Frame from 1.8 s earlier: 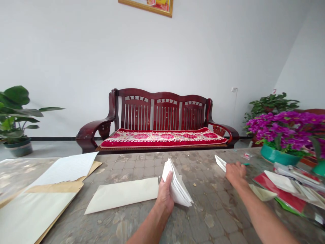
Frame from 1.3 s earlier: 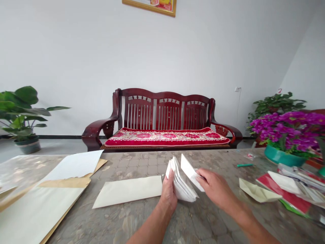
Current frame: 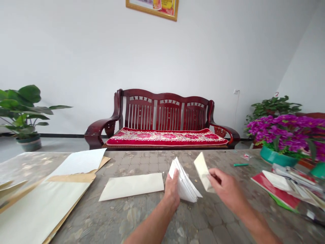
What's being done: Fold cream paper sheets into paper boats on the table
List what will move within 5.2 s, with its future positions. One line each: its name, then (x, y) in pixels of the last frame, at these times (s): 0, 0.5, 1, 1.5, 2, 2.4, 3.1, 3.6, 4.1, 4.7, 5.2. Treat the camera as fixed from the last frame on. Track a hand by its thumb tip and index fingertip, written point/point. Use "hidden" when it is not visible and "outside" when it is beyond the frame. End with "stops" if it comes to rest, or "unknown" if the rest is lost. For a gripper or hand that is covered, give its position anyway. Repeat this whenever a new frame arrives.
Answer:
stack of white paper boats: (184, 182) (174, 186) (165, 193) (143, 185) outside outside outside stops
cream paper boat: (204, 171) (181, 177) hidden hidden hidden hidden hidden hidden hidden hidden hidden
cream paper sheet: (134, 186) (134, 186) (134, 186) (134, 186) (134, 186) (134, 186) (152, 184) (161, 186) (163, 185) stops
left hand: (178, 168)/(177, 168) (168, 169)/(171, 168) (168, 177)/(167, 170) (148, 175)/(147, 171) (22, 174)/(8, 167) (14, 194)/(20, 181) (145, 197)/(148, 181) (149, 212)/(153, 190) (150, 193)/(152, 185) (152, 189)/(148, 172) (150, 188)/(147, 171)
right hand: (209, 175)/(209, 178) (185, 177)/(184, 182) (173, 189)/(171, 190) (145, 197)/(148, 202) (152, 210)/(148, 212) (154, 212)/(149, 211) (165, 207)/(163, 188) (182, 191)/(180, 184) (178, 190)/(177, 177) stops

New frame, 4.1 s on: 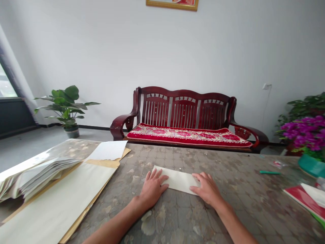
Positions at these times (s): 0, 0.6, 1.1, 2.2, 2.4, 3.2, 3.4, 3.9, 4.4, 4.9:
cream paper sheet: (178, 180) (179, 180) (179, 181) (178, 183) (175, 184) (175, 185) (174, 191) (175, 192) (176, 175) (174, 176)
left hand: (166, 186)/(168, 179) (167, 183)/(164, 166) (166, 182)/(163, 165) (169, 180)/(176, 175) (166, 177)/(172, 181) (164, 187)/(169, 184) (164, 190)/(169, 187) (163, 193)/(169, 192) (162, 180)/(158, 184) (162, 181)/(155, 187)
right hand: (193, 188)/(192, 175) (193, 190)/(193, 176) (193, 189)/(192, 176) (197, 189)/(192, 193) (194, 197)/(187, 196) (197, 187)/(190, 178) (192, 188)/(185, 176) (188, 195)/(184, 193) (189, 182)/(189, 187) (191, 183)/(191, 178)

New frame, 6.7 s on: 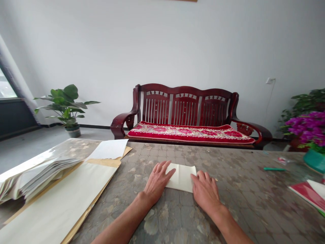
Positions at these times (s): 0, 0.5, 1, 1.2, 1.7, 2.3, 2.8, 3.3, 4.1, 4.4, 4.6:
left hand: (167, 178)/(175, 171) (175, 182)/(174, 179) (179, 185)/(178, 171) (180, 185)/(178, 171) (171, 184)/(172, 172) (165, 169)/(166, 163) (168, 179)/(167, 166) (160, 169)/(159, 160) (168, 169)/(162, 158) unknown
right hand: (197, 183)/(192, 178) (196, 183)/(191, 178) (182, 189)/(179, 174) (180, 198)/(180, 179) (191, 194)/(192, 178) (180, 196)/(183, 193) (188, 191)/(188, 196) (189, 191)/(189, 196) (189, 189)/(188, 196) (191, 185)/(188, 187) (198, 178)/(192, 174)

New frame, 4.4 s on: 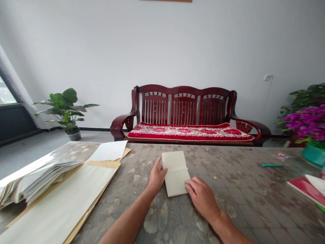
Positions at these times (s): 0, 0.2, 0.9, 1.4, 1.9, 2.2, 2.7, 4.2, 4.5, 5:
cream paper sheet: (176, 173) (176, 174) (178, 175) (178, 177) (177, 177) (177, 177) (180, 180) (184, 177) (186, 178) (175, 182)
right hand: (190, 184)/(186, 185) (196, 176)/(191, 173) (193, 176)/(190, 174) (193, 177)/(190, 173) (193, 177)/(190, 174) (192, 177)/(189, 174) (191, 179)/(186, 175) (198, 171)/(199, 161) (195, 176)/(200, 167) (191, 182)/(195, 170)

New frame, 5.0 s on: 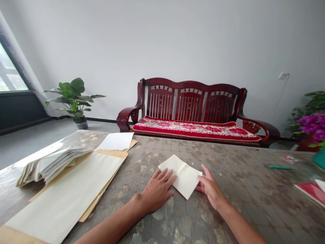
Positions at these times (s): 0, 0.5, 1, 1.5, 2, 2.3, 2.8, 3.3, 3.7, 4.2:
cream paper sheet: (181, 175) (176, 174) (172, 171) (170, 170) stops
left hand: (174, 192)/(178, 178) (171, 189)/(173, 177) (167, 187)/(170, 184) (164, 188)/(167, 191) (169, 181)/(165, 186) (167, 179)/(165, 183) (166, 179)/(165, 180) (172, 193)/(177, 183) (174, 195)/(175, 182) (175, 196)/(172, 188)
right hand: (197, 177)/(200, 165) (194, 181)/(182, 170) (186, 183)/(177, 183) (181, 179)/(184, 187) (181, 175)/(183, 181) (181, 175)/(183, 179) (181, 175)/(182, 177) (182, 172)/(184, 171) (174, 190)/(172, 175) (185, 182)/(184, 169)

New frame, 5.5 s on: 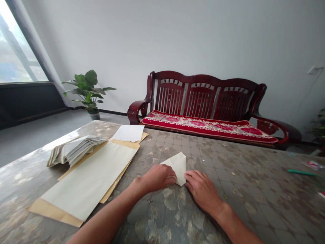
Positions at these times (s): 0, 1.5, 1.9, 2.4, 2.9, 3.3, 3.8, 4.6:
cream paper sheet: (176, 167) (177, 166) (178, 166) (178, 165) (178, 165) (178, 165) (175, 164) (186, 167)
left hand: (173, 179)/(175, 181) (173, 165)/(170, 168) (173, 164)/(171, 166) (172, 163)/(171, 165) (172, 162)/(171, 164) (171, 160)/(170, 159) (171, 174)/(175, 168) (178, 171)/(184, 168)
right hand: (188, 182)/(183, 178) (186, 183)/(179, 180) (186, 185)/(178, 179) (184, 187)/(177, 179) (185, 186)/(176, 180) (187, 187)/(177, 180) (184, 185)/(177, 180) (184, 186)/(177, 184)

